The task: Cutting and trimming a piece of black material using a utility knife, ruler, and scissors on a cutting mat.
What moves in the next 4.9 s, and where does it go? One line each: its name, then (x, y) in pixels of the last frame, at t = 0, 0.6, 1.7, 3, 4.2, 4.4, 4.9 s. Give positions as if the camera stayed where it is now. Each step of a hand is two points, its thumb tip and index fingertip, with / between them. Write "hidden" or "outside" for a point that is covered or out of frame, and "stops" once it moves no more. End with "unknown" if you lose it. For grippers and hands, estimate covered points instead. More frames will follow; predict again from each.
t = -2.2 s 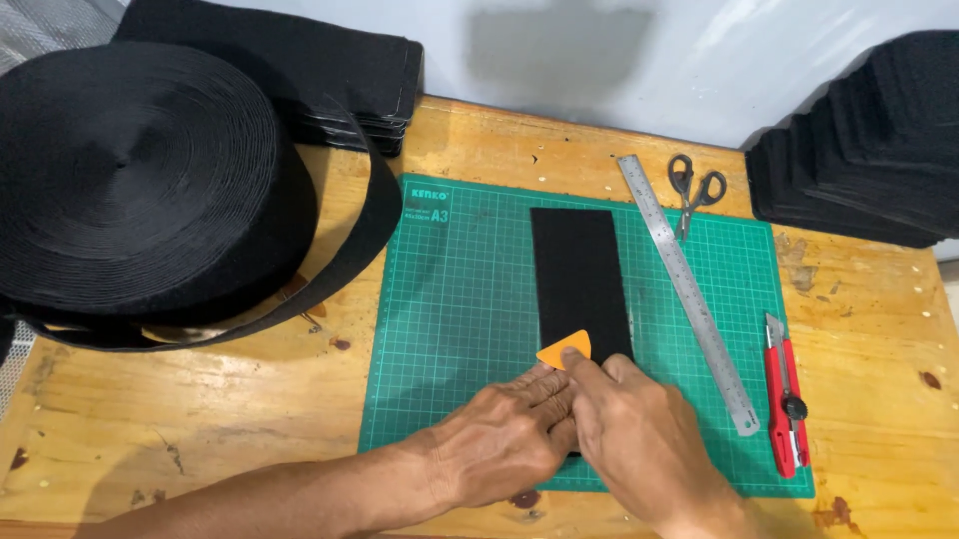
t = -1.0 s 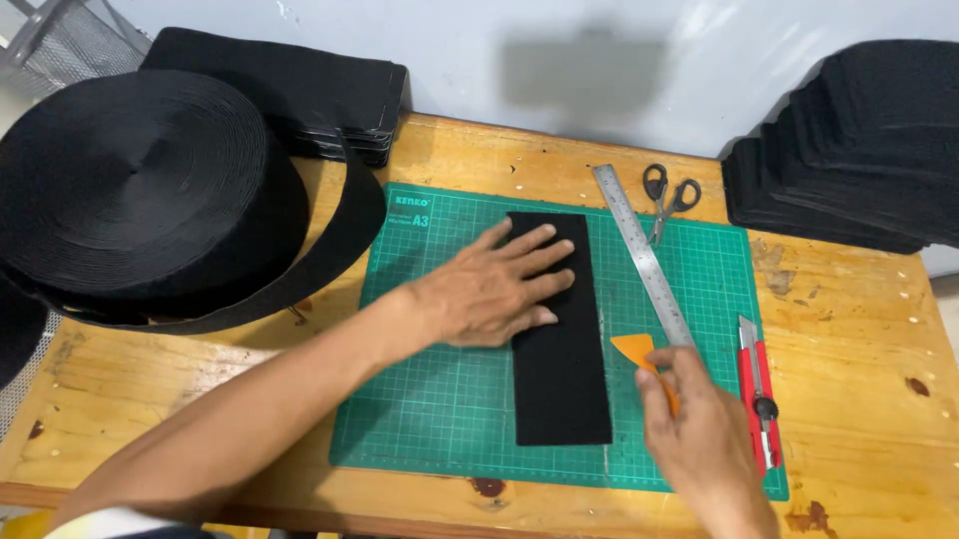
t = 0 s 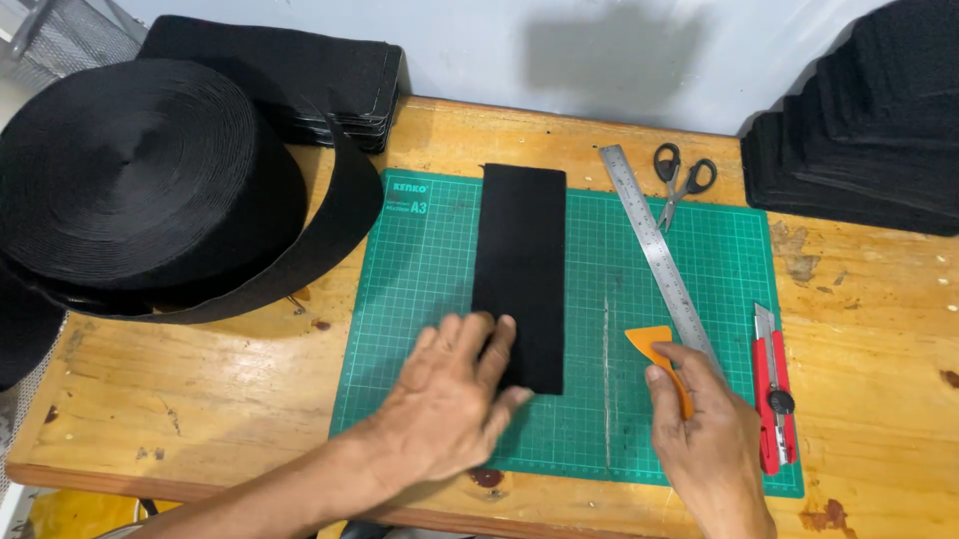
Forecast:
black rectangular fabric piece: (520, 275) (490, 292) stops
orange plastic scraper: (661, 355) (585, 356) (537, 221) (506, 239) (538, 326) (515, 302) (520, 264)
left hand: (527, 394)/(505, 317) (553, 478)/(554, 390) (529, 491)/(543, 394) (524, 493)/(542, 393) (550, 485)/(545, 372) (550, 486)/(548, 379) (540, 476)/(546, 377)
right hand: (656, 373)/(654, 349) (586, 393)/(577, 361) (549, 233)/(538, 222) (513, 258)/(515, 261) (551, 360)/(536, 329) (527, 337)/(512, 308) (538, 286)/(515, 285)

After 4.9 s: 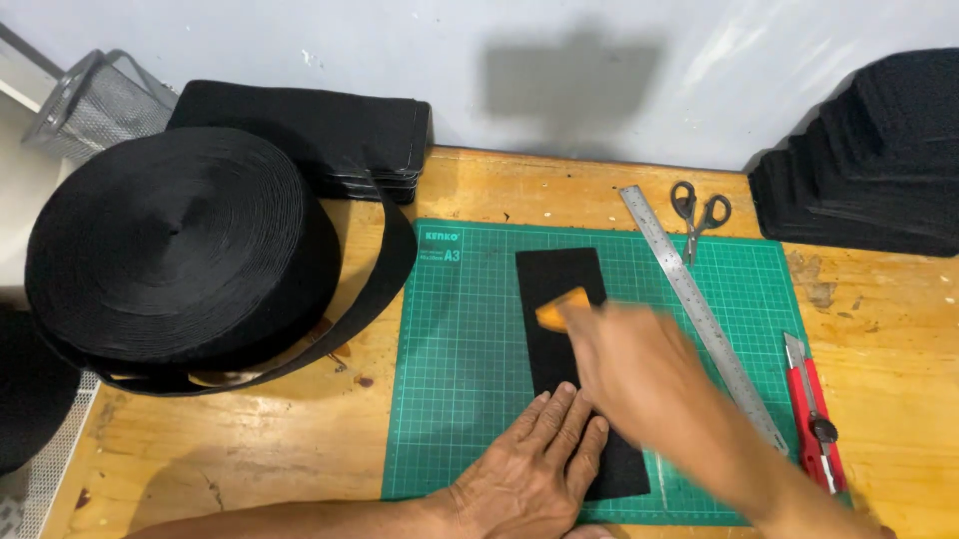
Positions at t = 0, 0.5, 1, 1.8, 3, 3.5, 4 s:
black rectangular fabric piece: (556, 361) (556, 361) (556, 361) (556, 361) (556, 361) (556, 361) (578, 412)
orange plastic scraper: (563, 308) (532, 240) (572, 265) (582, 246) (549, 237) (524, 279) (655, 262)
left hand: (612, 526)/(602, 421) (584, 459)/(602, 423) (586, 462)/(602, 424) (587, 459)/(607, 423) (585, 459)/(605, 423) (584, 454)/(604, 423) (596, 486)/(601, 454)
right hand: (587, 330)/(559, 328) (561, 247)/(563, 263) (589, 276)/(572, 269) (606, 255)/(587, 244) (578, 248)/(578, 260) (549, 291)/(530, 290) (663, 276)/(668, 271)

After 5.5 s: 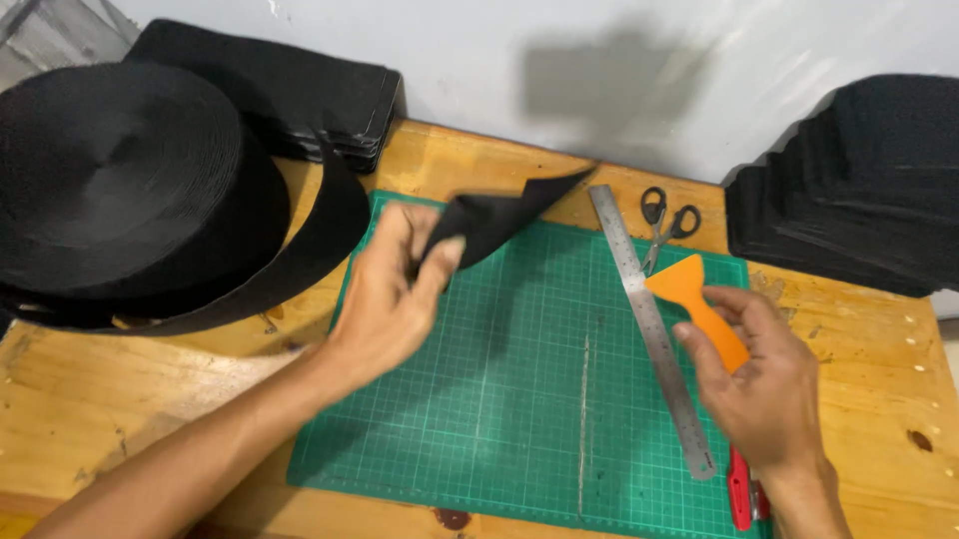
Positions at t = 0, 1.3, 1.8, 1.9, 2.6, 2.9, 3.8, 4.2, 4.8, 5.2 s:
black rectangular fabric piece: (494, 219) (500, 274) (539, 333) (544, 331) (517, 331) (506, 316) (492, 320) (499, 327) (584, 252) (575, 256)
orange plastic scraper: (698, 305) (694, 302) (777, 381) stops
black-handled scissors: (662, 232) (662, 232) (662, 232) (662, 232) (663, 229) (661, 215) (671, 214) (670, 201) (686, 248) (666, 266)
left hand: (450, 244)/(440, 240) (446, 242)/(459, 208) (498, 325)/(508, 284) (505, 339)/(499, 289) (519, 305)/(514, 281) (532, 277)/(521, 264) (533, 280)/(523, 263) (538, 295)/(532, 263) (557, 261)/(532, 205) (643, 385)/(611, 330)
right hand: (684, 327)/(706, 294) (687, 325)/(713, 290) (574, 388)/(577, 387) (578, 390)/(586, 401) (706, 220)/(657, 194) (696, 234)/(703, 215) (677, 237)/(711, 221) (661, 239)/(680, 228) (644, 267)/(689, 251) (623, 288)/(657, 260)

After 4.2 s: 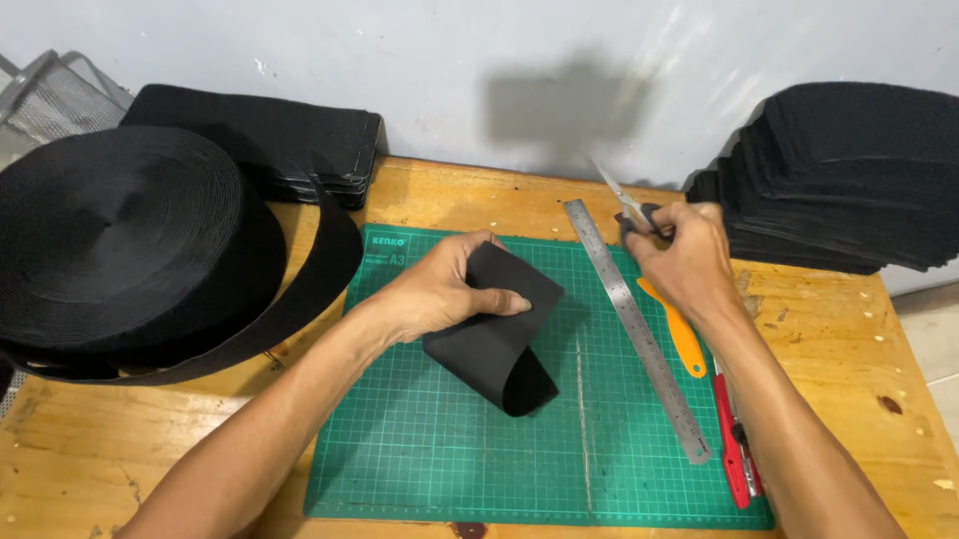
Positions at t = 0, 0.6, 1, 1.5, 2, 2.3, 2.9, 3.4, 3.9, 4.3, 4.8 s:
black rectangular fabric piece: (491, 337) (557, 263) (546, 264) (515, 252) (471, 188) (479, 191) (474, 196) (476, 198) (477, 203) (483, 207) (486, 209)
black-handled scissors: (634, 211) (652, 252) (636, 270) (608, 264) (602, 300) (592, 301) (580, 307) (581, 305) stops
left hand: (523, 308)/(515, 280) (537, 275)/(509, 227) (625, 377)/(594, 334) (548, 265)/(554, 325) (565, 226)/(545, 210) (557, 225)/(542, 227) (561, 245)/(557, 231) (562, 245)/(557, 235) (566, 248)/(561, 240) stops
right hand: (630, 246)/(646, 234) (617, 273)/(656, 255) (600, 293)/(627, 265) (586, 291)/(608, 275) (593, 324)/(581, 344) (581, 326)/(575, 347) (567, 329)/(571, 356) (580, 332)/(576, 358) (576, 328)/(580, 358) (579, 321)/(594, 354) (578, 322)/(580, 353)

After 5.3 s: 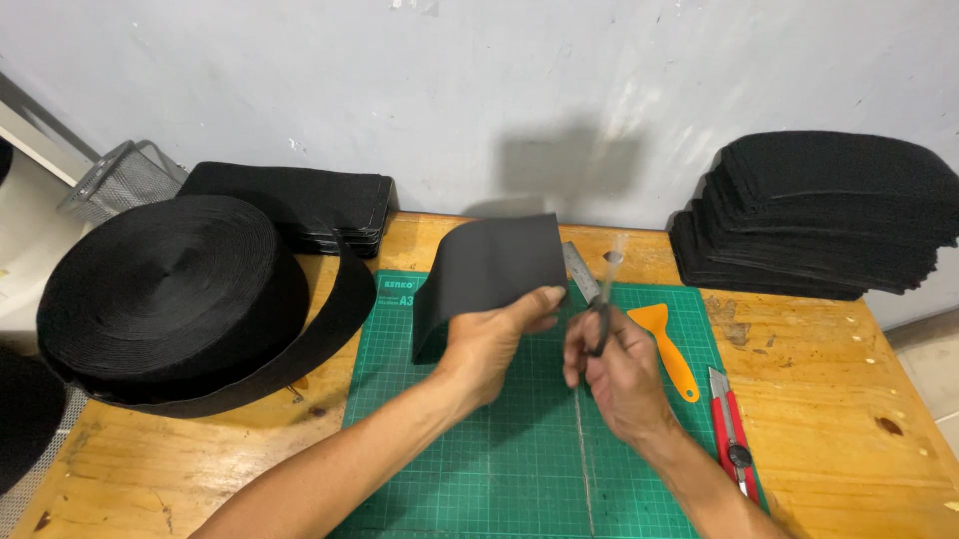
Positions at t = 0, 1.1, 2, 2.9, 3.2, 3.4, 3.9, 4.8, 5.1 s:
black rectangular fabric piece: (479, 269) (468, 361) (437, 327) (446, 341) (454, 337) (454, 338) (454, 343) (459, 352) (460, 354)
black-handled scissors: (604, 299) (586, 308) (550, 348) (552, 346) stops
left hand: (558, 293)/(552, 294) (540, 332)/(539, 316) (497, 286)/(492, 281) (510, 300)/(503, 298) (510, 280)/(514, 287) (511, 284)/(501, 291) (515, 291)/(505, 297) (524, 294)/(520, 307) (528, 298)/(520, 311)
right hand: (585, 324)/(591, 343) (562, 341)/(592, 309) (550, 367)/(561, 392) (549, 363)/(554, 389) (551, 363)/(553, 381) (548, 364)/(550, 381) (549, 360)/(554, 387) (550, 362)/(548, 382) (552, 357)/(543, 378)

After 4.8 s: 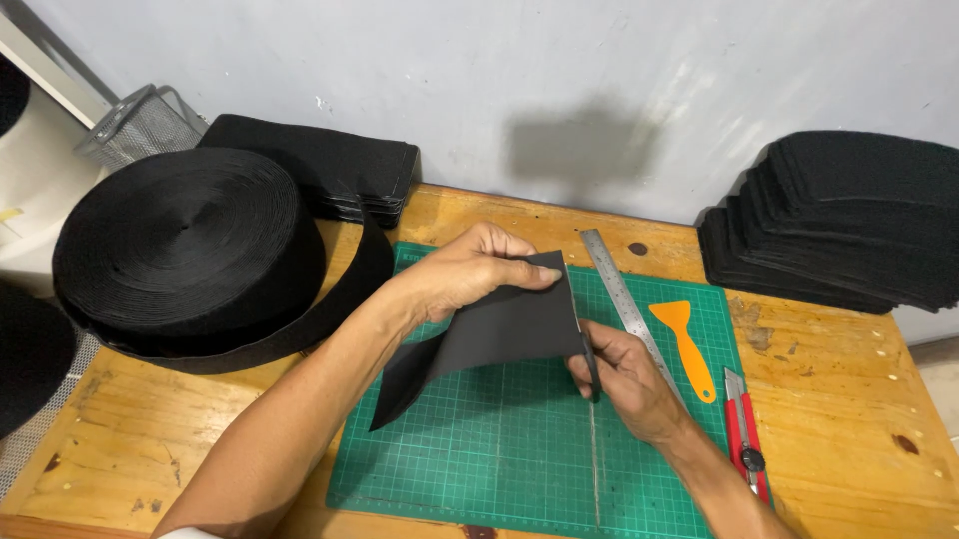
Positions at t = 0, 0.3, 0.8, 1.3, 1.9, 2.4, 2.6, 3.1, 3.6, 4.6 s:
black rectangular fabric piece: (482, 332) (484, 335) (484, 338) (486, 335) (480, 317) (487, 378) (522, 338) (538, 271) (513, 223) (516, 219)
black-handled scissors: (583, 335) (584, 332) (583, 332) (581, 331) (578, 342) (599, 306) (617, 299) (634, 296) (614, 306) (593, 328)
left hand: (555, 278)/(550, 291) (559, 282)/(549, 296) (560, 287)/(549, 299) (558, 282)/(550, 295) (545, 269)/(542, 279) (576, 341)/(565, 307) (563, 305)/(538, 270) (604, 296)/(575, 311) (547, 251)/(532, 212) (547, 253)/(538, 211)
right hand: (573, 350)/(569, 371) (576, 345)/(564, 366) (577, 344)/(571, 368) (575, 351)/(563, 366) (569, 352)/(572, 378) (570, 338)/(596, 303) (585, 322)/(616, 303) (603, 309)/(633, 301) (601, 318)/(594, 331) (584, 342)/(578, 361)

